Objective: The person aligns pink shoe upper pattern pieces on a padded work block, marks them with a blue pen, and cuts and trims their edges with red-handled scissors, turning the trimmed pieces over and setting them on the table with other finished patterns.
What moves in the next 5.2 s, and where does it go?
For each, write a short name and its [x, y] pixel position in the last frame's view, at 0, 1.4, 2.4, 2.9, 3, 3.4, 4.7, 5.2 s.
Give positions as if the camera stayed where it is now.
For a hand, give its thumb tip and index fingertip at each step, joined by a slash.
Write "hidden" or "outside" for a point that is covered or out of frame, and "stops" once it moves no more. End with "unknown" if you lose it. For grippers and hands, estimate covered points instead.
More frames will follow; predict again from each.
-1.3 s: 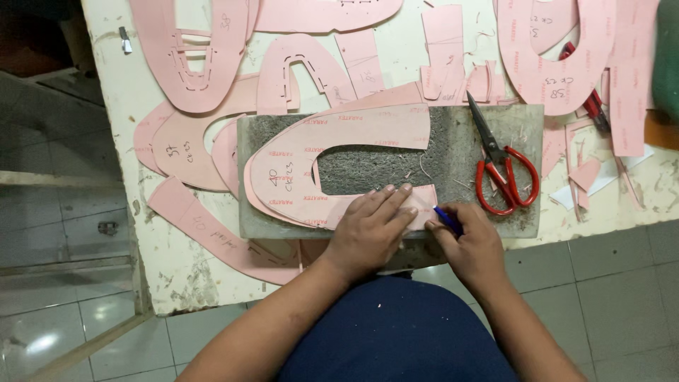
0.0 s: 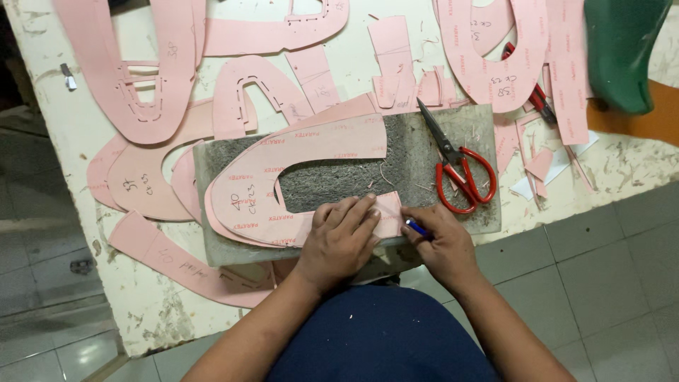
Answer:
blue ballpoint pen: [418, 229] [403, 234] [411, 224] [410, 230] [411, 237] [410, 225] [424, 203] [416, 208]
pale pink U-shaped pattern marked 40 CK23: [255, 196] [240, 197] [239, 192] [239, 193] [238, 198] [239, 189] [253, 175] [246, 173]
left hand: [375, 241]/[375, 214] [365, 240]/[362, 212] [365, 235]/[363, 208] [366, 236]/[364, 209] [367, 236]/[364, 210] [370, 234]/[369, 206] [232, 220]/[233, 203] [316, 234]/[313, 208]
right hand: [407, 232]/[404, 213] [400, 236]/[387, 213] [394, 226]/[396, 205] [396, 229]/[397, 206] [397, 232]/[399, 207] [390, 223]/[402, 206] [400, 204]/[416, 190] [392, 205]/[408, 195]

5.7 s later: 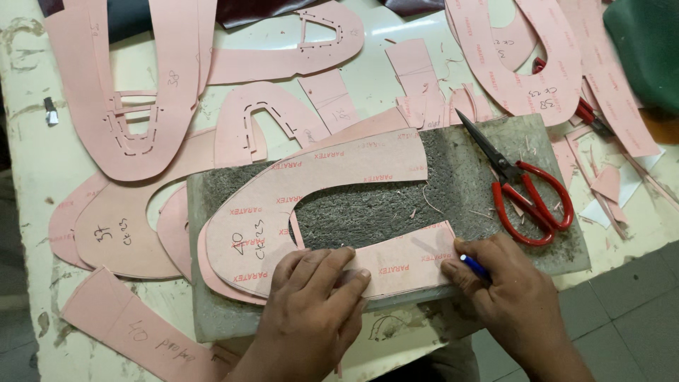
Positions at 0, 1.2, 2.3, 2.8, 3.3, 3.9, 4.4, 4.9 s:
blue ballpoint pen: [475, 266] [482, 272] [483, 274] [482, 271] [563, 266] [503, 258] [501, 263] [522, 312]
left hand: [362, 300]/[361, 274] [357, 302]/[356, 277] [413, 292]/[421, 250] [416, 298]/[429, 252] [420, 298]/[435, 257] [415, 303]/[439, 262] [421, 299]/[440, 261] [424, 302]/[443, 259]
right hand: [444, 264]/[461, 251] [452, 268]/[465, 252] [456, 270]/[464, 246] [455, 270]/[463, 244] [599, 257]/[535, 238] [475, 258]/[481, 243] [475, 262]/[481, 247] [493, 319]/[498, 304]

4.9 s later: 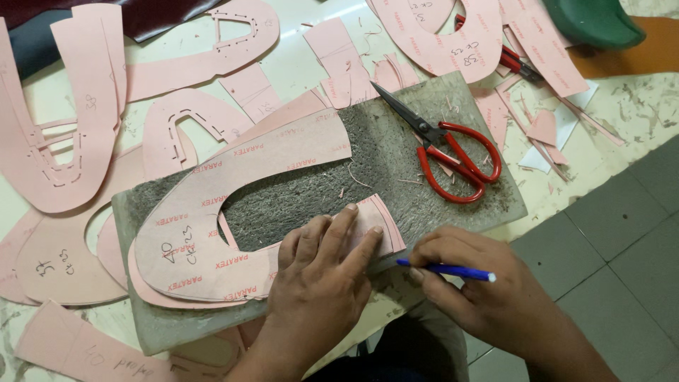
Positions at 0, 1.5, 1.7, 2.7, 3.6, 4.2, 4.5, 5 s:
blue ballpoint pen: [448, 270] [489, 268] [561, 279] hidden [442, 185] [549, 220] [511, 201] [517, 193]
pale pink U-shaped pattern marked 40 CK23: [193, 236] [250, 250] [321, 281] hidden [419, 211] [462, 178] [429, 166] [410, 167]
pink U-shaped pattern with dashed slots marked 40: [226, 231] [226, 231] [237, 225] [354, 230] [354, 228] [365, 207] [358, 188] [352, 183]
left hand: [365, 278]/[373, 232] [261, 145]/[236, 105] [272, 150]/[237, 107] [269, 267]/[271, 265] [263, 326]/[264, 322] [246, 308]/[228, 283] [250, 298]/[232, 277] [247, 300]/[229, 283]
right hand: [422, 281]/[425, 266] [447, 268]/[435, 267] [524, 265]/[510, 270] unknown

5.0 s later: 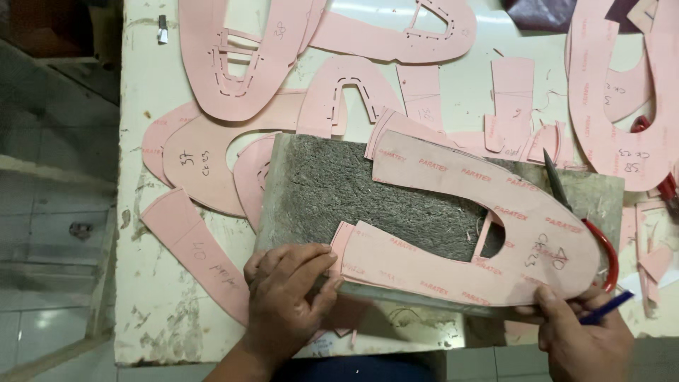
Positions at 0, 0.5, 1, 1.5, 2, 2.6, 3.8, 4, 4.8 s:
blue ballpoint pen: [603, 310] [587, 296] [578, 281] [576, 286] [565, 287] [560, 287] [557, 285] [557, 286] [552, 288]
pale pink U-shaped pattern marked 40 CK23: [530, 242] [519, 237] [513, 232] [512, 233] [509, 238] stops
left hand: [337, 278]/[330, 257] [334, 278]/[335, 246] [333, 274]/[336, 247] [340, 285]/[334, 251] [343, 282]/[349, 246] [343, 286]/[349, 257] [340, 288]/[342, 261] [340, 287]/[342, 261] [343, 285]/[339, 266]
right hand: [549, 293]/[550, 286] [535, 287]/[538, 286] [526, 275]/[525, 272] [522, 277]/[526, 277] [520, 281]/[522, 276] [518, 282]/[519, 277] stops

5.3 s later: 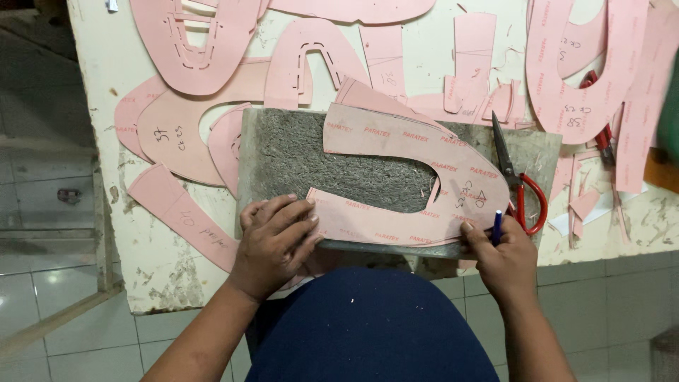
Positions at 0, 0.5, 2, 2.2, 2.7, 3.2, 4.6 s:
blue ballpoint pen: [496, 227] [496, 222] [488, 226] [496, 227] [396, 234] [397, 231] [343, 195]
left hand: [318, 238]/[314, 223] [319, 235]/[313, 220] [320, 236]/[313, 221] [319, 233]/[315, 218] [312, 232]/[314, 216] [298, 230]/[308, 211] [361, 256]/[357, 235]
right hand: [468, 226]/[474, 225] [468, 220]/[474, 222] [463, 227]/[477, 234] [457, 232]/[484, 236] [381, 244]/[385, 206] [383, 245]/[384, 206] [326, 216]/[330, 206]

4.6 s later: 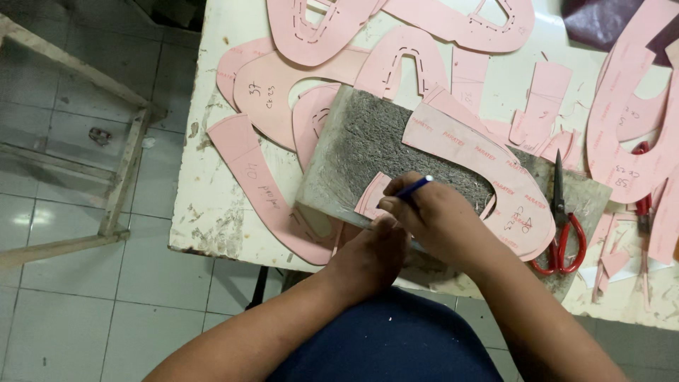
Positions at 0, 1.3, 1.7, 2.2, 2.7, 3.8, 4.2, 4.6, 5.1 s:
blue ballpoint pen: [412, 188] [403, 160] [470, 162] [549, 201] [621, 295] [439, 283] [427, 290] [564, 284] [515, 190]
pale pink U-shaped pattern marked 40 CK23: [512, 212] [512, 205] [525, 206] [516, 214] [533, 263] [387, 239] [383, 238] [535, 206] [519, 148]
pink U-shaped pattern with dashed slots marked 40: [488, 207] [490, 203] [457, 113] [485, 216] [498, 250] [394, 225] [387, 210] [379, 167] [380, 190]
left hand: [398, 255]/[399, 235] [404, 254]/[407, 229] [398, 249]/[407, 224] [386, 257]/[403, 236] [389, 255]/[395, 249] [334, 180]/[374, 187] [317, 176]/[358, 174] [332, 129]/[350, 137] [338, 147]/[360, 149]
right hand: [392, 203]/[394, 196] [383, 171]/[392, 165] [458, 173]/[452, 168] [504, 221]/[548, 202] [570, 268]/[570, 271] [410, 272]/[431, 255] [402, 275]/[415, 260] [529, 248]/[534, 249] [505, 209]/[536, 189]

